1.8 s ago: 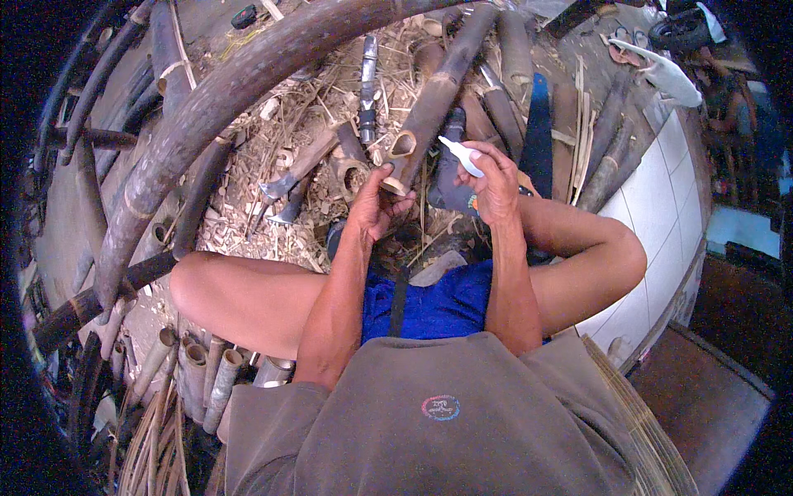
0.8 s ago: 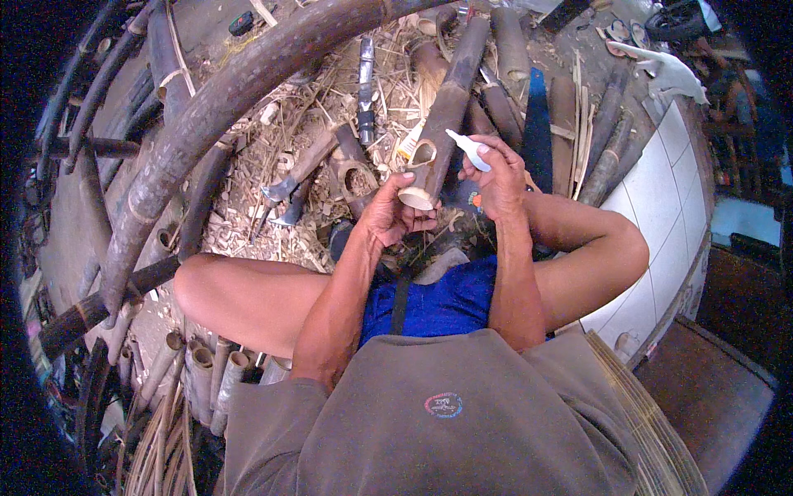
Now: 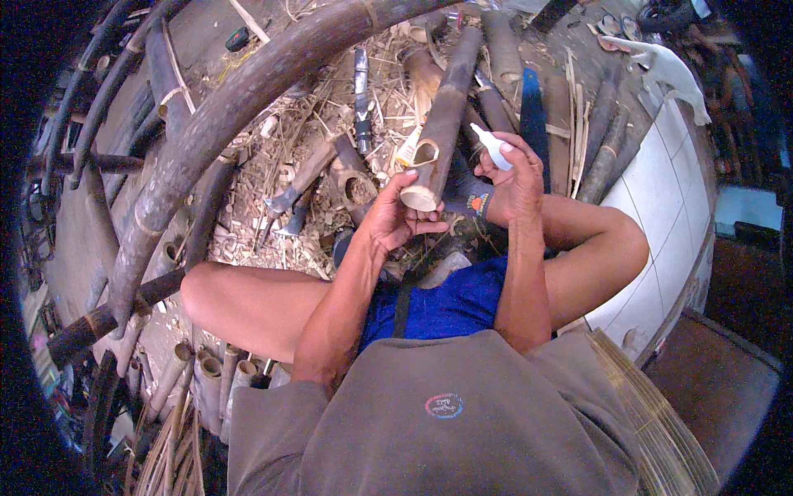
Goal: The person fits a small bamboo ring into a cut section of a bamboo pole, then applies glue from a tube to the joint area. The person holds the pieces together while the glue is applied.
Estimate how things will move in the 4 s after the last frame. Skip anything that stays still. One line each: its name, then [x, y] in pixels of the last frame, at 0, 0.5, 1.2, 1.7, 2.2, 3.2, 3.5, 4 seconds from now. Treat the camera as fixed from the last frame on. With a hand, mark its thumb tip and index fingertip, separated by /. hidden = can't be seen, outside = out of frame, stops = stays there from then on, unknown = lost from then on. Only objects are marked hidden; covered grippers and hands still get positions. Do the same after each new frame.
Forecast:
dark bamboo pole with cut hole: [446, 112] [448, 113] [454, 116] [453, 115] [448, 113] [434, 110] [424, 100] [425, 101]
small white glue bottle: [494, 148] [488, 150] [487, 150] [487, 150] [485, 151] [439, 185] [452, 169] [433, 177]
left hand: [412, 171]/[435, 183] [407, 171]/[432, 182] [436, 191]/[438, 196] [438, 204]/[417, 194] [432, 196]/[406, 183] [416, 194]/[382, 174] [391, 166]/[394, 166] [375, 165]/[397, 173]
right hand: [503, 146]/[490, 134] [497, 149]/[486, 137] [496, 148]/[483, 138] [497, 149]/[484, 138] [494, 150]/[483, 139] [444, 181]/[437, 178] [459, 166]/[450, 161] [437, 175]/[430, 170]

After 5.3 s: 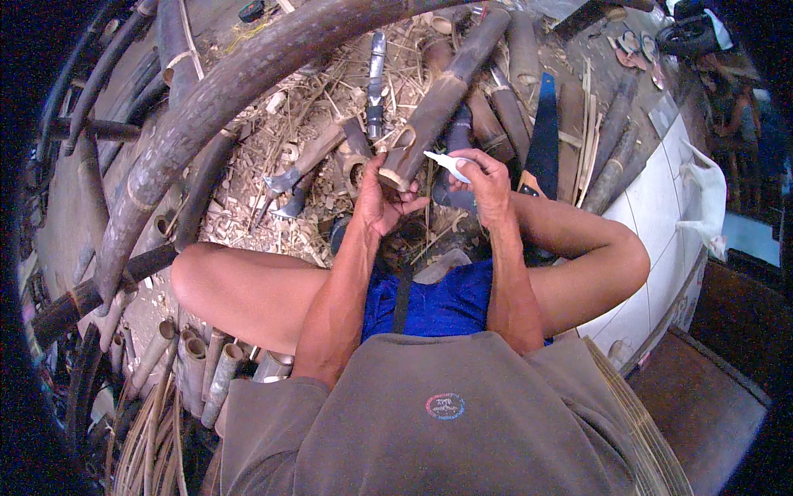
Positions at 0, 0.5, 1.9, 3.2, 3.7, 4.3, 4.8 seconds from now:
small white glue bottle: [452, 165] [441, 167] [438, 176] [454, 160] [466, 156] stops
left hand: [383, 151]/[410, 162] [387, 154]/[410, 164] [387, 154]/[408, 163] [389, 153]/[408, 164] [402, 162]/[389, 161] [419, 177]/[379, 158] [405, 167]/[358, 151]
right hand: [458, 162]/[448, 157] [445, 166]/[438, 160] [443, 174]/[436, 170] [460, 157]/[452, 151] [472, 154]/[463, 147] stops

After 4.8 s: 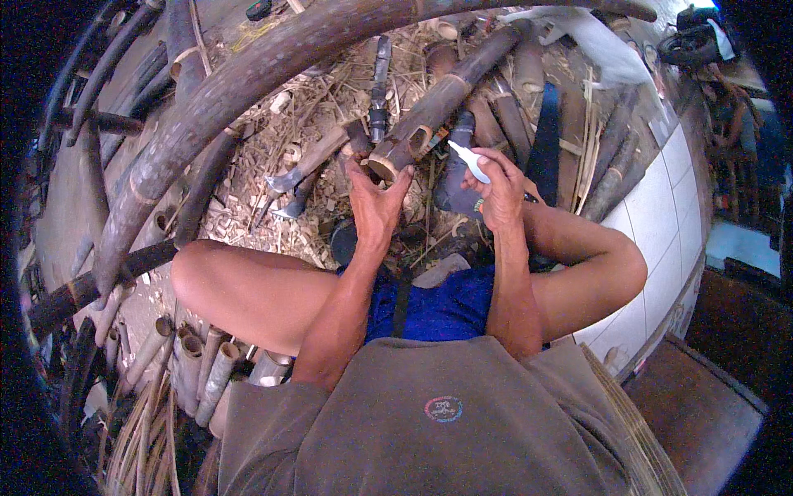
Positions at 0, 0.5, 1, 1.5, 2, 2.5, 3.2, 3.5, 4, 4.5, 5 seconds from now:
small white glue bottle: [472, 161] [457, 166] [435, 170] [434, 171] [437, 166] [456, 156] [433, 166] [443, 158] [459, 154] stops
left hand: [409, 171]/[362, 154] [416, 173]/[374, 147] [415, 176]/[377, 146] [417, 177]/[379, 146] [416, 176]/[378, 147] [412, 171]/[374, 154] [415, 176]/[379, 160] [415, 176]/[378, 159] [408, 168]/[377, 153] [371, 156]/[377, 155] [369, 159]/[391, 164]
right hand: [481, 159]/[472, 152] [464, 164]/[455, 158] [441, 169]/[434, 163] [439, 170]/[434, 163] [443, 169]/[438, 160] [462, 155]/[455, 148] [437, 167]/[432, 161] [446, 157]/[442, 151] [464, 154]/[459, 147] stops

